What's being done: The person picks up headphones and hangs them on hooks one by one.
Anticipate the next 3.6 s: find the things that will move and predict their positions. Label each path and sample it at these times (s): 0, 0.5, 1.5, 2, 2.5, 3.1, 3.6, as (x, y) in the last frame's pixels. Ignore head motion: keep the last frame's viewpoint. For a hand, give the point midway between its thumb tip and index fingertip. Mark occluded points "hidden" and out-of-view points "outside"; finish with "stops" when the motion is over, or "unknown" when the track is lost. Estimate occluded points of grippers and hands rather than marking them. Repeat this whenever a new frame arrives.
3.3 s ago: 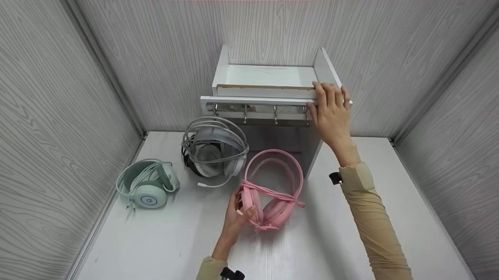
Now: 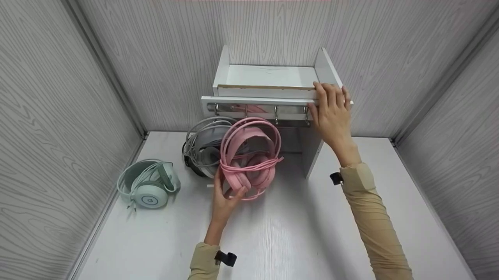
left hand: (229, 174) (208, 173) (138, 187) (133, 188) (140, 185) (142, 185) (142, 195)

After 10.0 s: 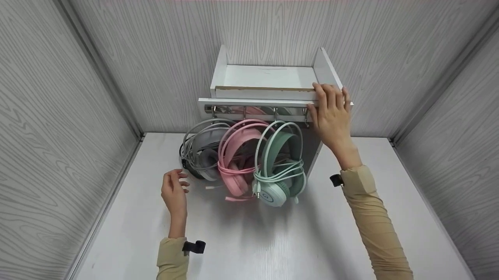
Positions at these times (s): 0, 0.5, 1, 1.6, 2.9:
left hand: (175, 167) (179, 163) (185, 163) (190, 160) (187, 166)

